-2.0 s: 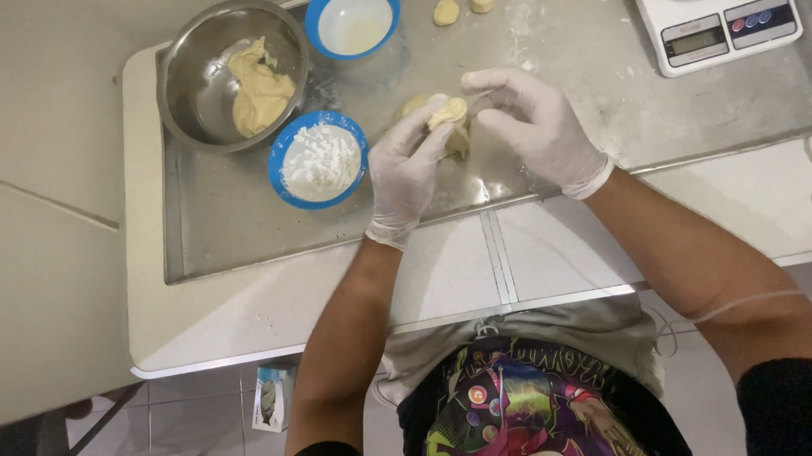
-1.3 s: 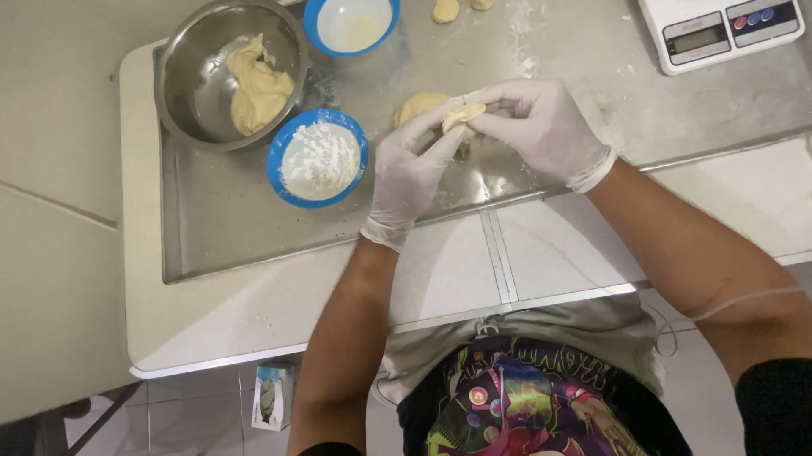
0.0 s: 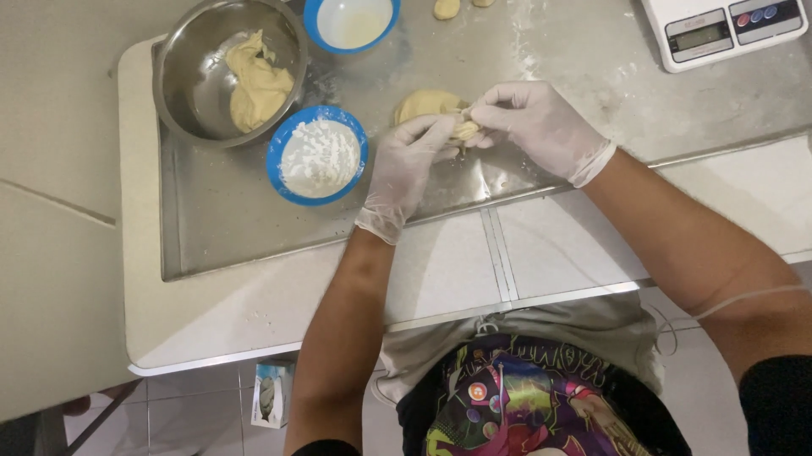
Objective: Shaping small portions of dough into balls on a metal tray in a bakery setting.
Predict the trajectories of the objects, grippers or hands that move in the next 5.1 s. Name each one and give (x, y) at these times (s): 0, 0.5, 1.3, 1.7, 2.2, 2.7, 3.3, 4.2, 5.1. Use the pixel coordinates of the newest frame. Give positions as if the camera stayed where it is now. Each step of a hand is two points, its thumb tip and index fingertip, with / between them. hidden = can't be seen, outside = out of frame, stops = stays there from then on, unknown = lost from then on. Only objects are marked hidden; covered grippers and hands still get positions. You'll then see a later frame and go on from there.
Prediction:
small piece of yellow dough: (464, 128) (458, 124) (460, 115) (460, 98) (479, 90) (459, 121) (459, 102) (474, 94) (461, 119)
left hand: (453, 120)/(465, 121) (459, 131)/(445, 101) (439, 118)/(443, 115) (434, 113)/(430, 94) (469, 149)/(454, 83) (465, 131)/(468, 113) (415, 109)/(422, 102) (424, 112)/(441, 97) (452, 128)/(447, 122)
right hand: (470, 112)/(468, 127) (467, 131)/(456, 119) (483, 109)/(473, 102) (490, 87)/(483, 78) (476, 106)/(475, 77) (466, 122)/(455, 108) (492, 88)/(485, 92) (485, 92)/(473, 77) (465, 120)/(458, 103)

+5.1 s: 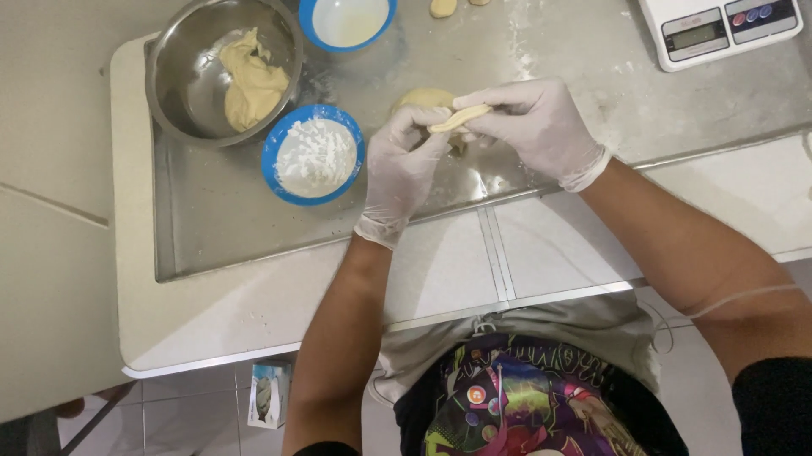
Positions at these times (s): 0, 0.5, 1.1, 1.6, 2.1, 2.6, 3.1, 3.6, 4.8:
small piece of yellow dough: (459, 119) (465, 117) (462, 119) (464, 124) (474, 114) (474, 115) (466, 131) (464, 121) (434, 110)
left hand: (451, 128)/(446, 122) (436, 116)/(455, 109) (457, 133)/(447, 102) (461, 135)/(464, 121) (399, 107)/(421, 82) (394, 114)/(425, 66) (452, 132)/(448, 77) (463, 131)/(461, 109) (448, 124)/(407, 75)
right hand: (464, 120)/(456, 103) (471, 112)/(457, 106) (470, 118)/(457, 95) (463, 127)/(457, 122) (476, 109)/(465, 110) (475, 109)/(465, 107) (464, 135)/(454, 118) (469, 126)/(462, 123) (483, 114)/(459, 66)

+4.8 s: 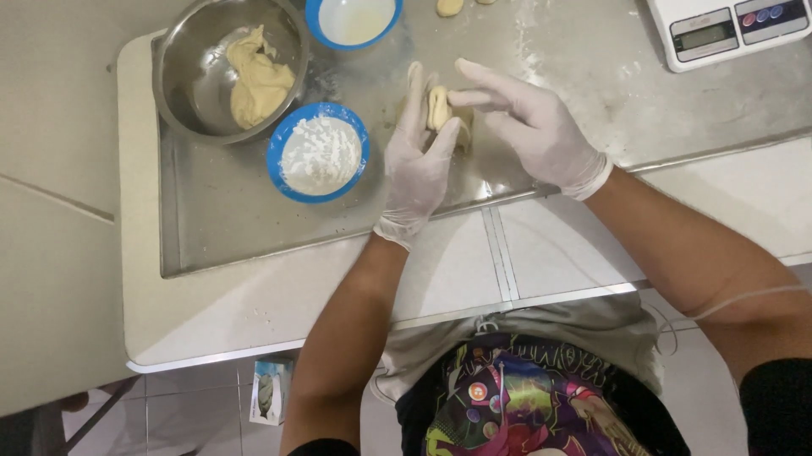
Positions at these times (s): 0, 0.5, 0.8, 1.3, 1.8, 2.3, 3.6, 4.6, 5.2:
small piece of yellow dough: (439, 108) (450, 115) (467, 126) (474, 118) (490, 86) (485, 94) (450, 117) (444, 114) (451, 122)
left hand: (454, 122)/(412, 72) (453, 117)/(417, 69) (465, 127)/(488, 106) (444, 115)/(480, 105) (412, 111)/(434, 65) (421, 122)/(435, 63) (435, 109)/(452, 94) (468, 133)/(449, 74) (445, 119)/(453, 95)
right hand: (489, 112)/(465, 63) (469, 133)/(455, 93) (455, 162)/(444, 102) (474, 117)/(451, 112) (483, 95)/(486, 55) (482, 99)/(480, 92) (470, 120)/(456, 89) (480, 118)/(457, 87) (469, 133)/(447, 109)

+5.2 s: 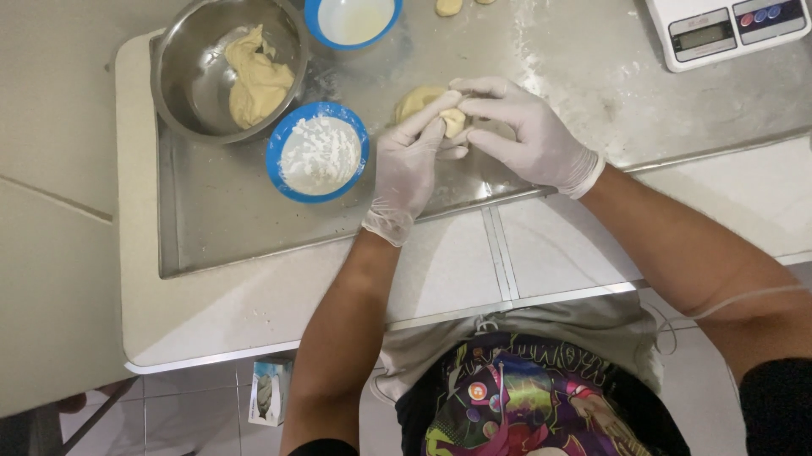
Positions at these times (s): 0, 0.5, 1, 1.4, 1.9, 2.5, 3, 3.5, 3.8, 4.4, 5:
small piece of yellow dough: (452, 122) (438, 121) (437, 122) (436, 118) (436, 127) (439, 129) (448, 138) (441, 128) (435, 126) (454, 144) (483, 103)
left hand: (445, 118)/(454, 94) (459, 124)/(453, 86) (433, 125)/(450, 87) (458, 121)/(449, 76) (435, 128)/(451, 87) (461, 123)/(445, 69) (450, 140)/(460, 78) (456, 126)/(416, 55) (461, 135)/(411, 59) (446, 159)/(435, 66) (420, 114)/(467, 75)
right hand: (469, 132)/(447, 109) (473, 134)/(443, 109) (466, 135)/(447, 102) (470, 138)/(447, 112) (462, 138)/(446, 103) (473, 150)/(444, 133) (476, 141)/(455, 138) (485, 126)/(463, 124) (466, 160)/(433, 128) (452, 165)/(445, 118) (495, 90)/(477, 89)

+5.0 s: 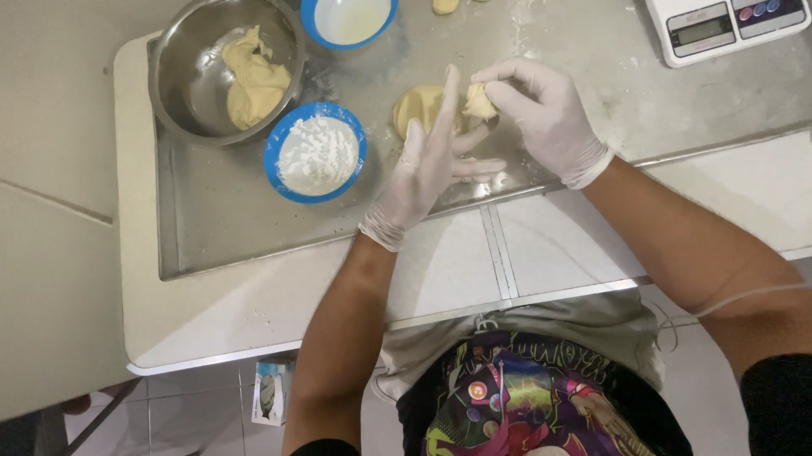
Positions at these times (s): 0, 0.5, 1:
small piece of yellow dough: (480, 101) (473, 121) (482, 104)
left hand: (416, 113)/(464, 73) (431, 134)/(459, 71) (432, 134)/(448, 69)
right hand: (492, 88)/(474, 87) (483, 117)/(462, 112) (483, 111)/(461, 96)

